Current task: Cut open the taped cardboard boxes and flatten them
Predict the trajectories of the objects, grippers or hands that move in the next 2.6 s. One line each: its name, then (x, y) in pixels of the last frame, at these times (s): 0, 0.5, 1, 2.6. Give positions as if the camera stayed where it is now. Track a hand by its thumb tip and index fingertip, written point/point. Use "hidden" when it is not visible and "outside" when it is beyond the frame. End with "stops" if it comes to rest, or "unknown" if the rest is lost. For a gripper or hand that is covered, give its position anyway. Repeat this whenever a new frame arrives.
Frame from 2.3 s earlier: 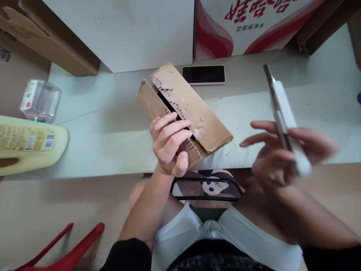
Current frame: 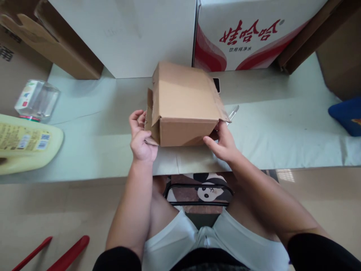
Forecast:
small brown cardboard box: (185, 105) (191, 105) (190, 105) (183, 119)
left hand: (151, 132)/(140, 115) (159, 122)/(162, 123) (144, 121)/(152, 126) (140, 115)/(147, 119)
right hand: (202, 138)/(205, 119) (204, 133)/(207, 124) (214, 126)/(220, 116) (254, 109)/(242, 118)

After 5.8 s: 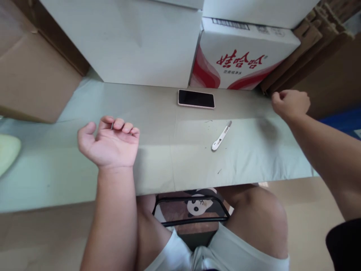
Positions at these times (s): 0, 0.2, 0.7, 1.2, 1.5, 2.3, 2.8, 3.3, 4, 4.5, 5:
small brown cardboard box: (34, 75) (34, 75) (34, 75) (37, 78) (128, 105) (179, 143) (184, 141) (187, 143) (181, 143) (154, 104) (184, 98)
left hand: (90, 118)/(104, 124) (49, 132)/(69, 135) (6, 149)/(27, 150) outside outside (96, 140)/(154, 130) (151, 121)/(152, 117) (160, 124)/(165, 119) (144, 124)/(151, 117) unknown
right hand: (270, 97)/(275, 100) (229, 92)/(237, 97) (18, 92)/outside (11, 82)/(29, 94) (135, 106)/(139, 104) (219, 154)/(222, 130) (231, 162)/(217, 147) (228, 158)/(217, 150) (234, 153)/(213, 137) (213, 168)/(197, 144) (221, 155)/(216, 131)

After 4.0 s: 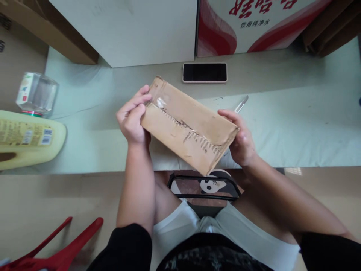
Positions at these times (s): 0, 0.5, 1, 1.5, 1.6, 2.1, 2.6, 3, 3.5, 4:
white utility knife: (240, 106) (240, 106) (240, 106) (240, 106) (240, 106) (236, 113) (263, 98) (210, 158) (239, 163) (228, 159)
small brown cardboard box: (189, 125) (157, 85) (190, 74) (185, 104) (180, 108) (178, 112) (180, 108) (181, 106) (182, 107) (184, 106)
right hand: (235, 133)/(214, 116) (209, 149)/(194, 124) (219, 136)/(214, 108) (220, 138)/(210, 126) (218, 142)/(206, 132) (221, 127)/(224, 125) (258, 139)/(243, 136) (200, 207)/(207, 187) (246, 185)/(222, 164) (242, 173)/(223, 157)

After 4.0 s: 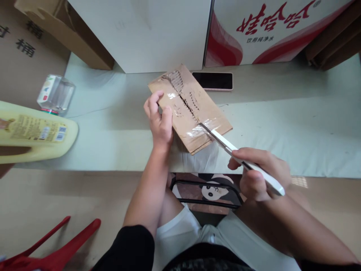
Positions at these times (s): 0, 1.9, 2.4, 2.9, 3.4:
white utility knife: (240, 157) (256, 118) (253, 125) stops
small brown cardboard box: (190, 110) (190, 106) (193, 114) (195, 112) (202, 110)
left hand: (167, 107)/(162, 95) (159, 104)/(155, 95) (162, 106)/(162, 108) (154, 107)/(157, 102) (150, 100)/(168, 109)
right hand: (250, 174)/(231, 158) (232, 132)/(238, 124) (228, 138)/(228, 129) unknown

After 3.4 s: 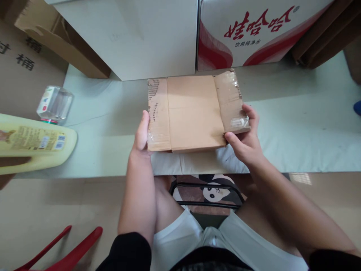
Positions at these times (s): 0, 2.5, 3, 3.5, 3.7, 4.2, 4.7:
small brown cardboard box: (195, 113) hidden outside outside outside hidden hidden
small brown cardboard box: (68, 42) (68, 42) (68, 42) (68, 42) (68, 42) (68, 42) (72, 107)
left hand: (144, 106)/(163, 114) (135, 116)/(141, 117) (143, 118)/(149, 119) (141, 115)/(148, 117) (126, 118)/(135, 118) (89, 131)/(94, 131) (55, 159)/(58, 161)
right hand: (224, 134)/(239, 106) outside outside (336, 58)/(335, 56) (272, 82)/(268, 79) (76, 110)/(40, 88) (102, 117)/(111, 98)

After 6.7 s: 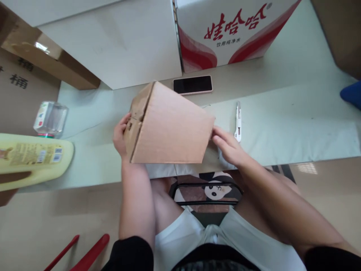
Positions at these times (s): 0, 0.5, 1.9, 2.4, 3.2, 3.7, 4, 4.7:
white utility knife: (238, 122) (238, 122) (238, 122) (238, 122) (238, 119) (229, 123) (254, 153) (207, 187)
small brown cardboard box: (168, 126) (176, 94) (184, 121) (184, 120) (187, 120) (189, 120) (191, 120) (192, 119)
right hand: (213, 136)/(200, 131) (202, 152)/(198, 124) (214, 141)/(207, 130) (214, 138)/(207, 129) (233, 127)/(237, 118) (233, 138)/(222, 134) (250, 168)/(234, 157) (200, 205)/(197, 196)

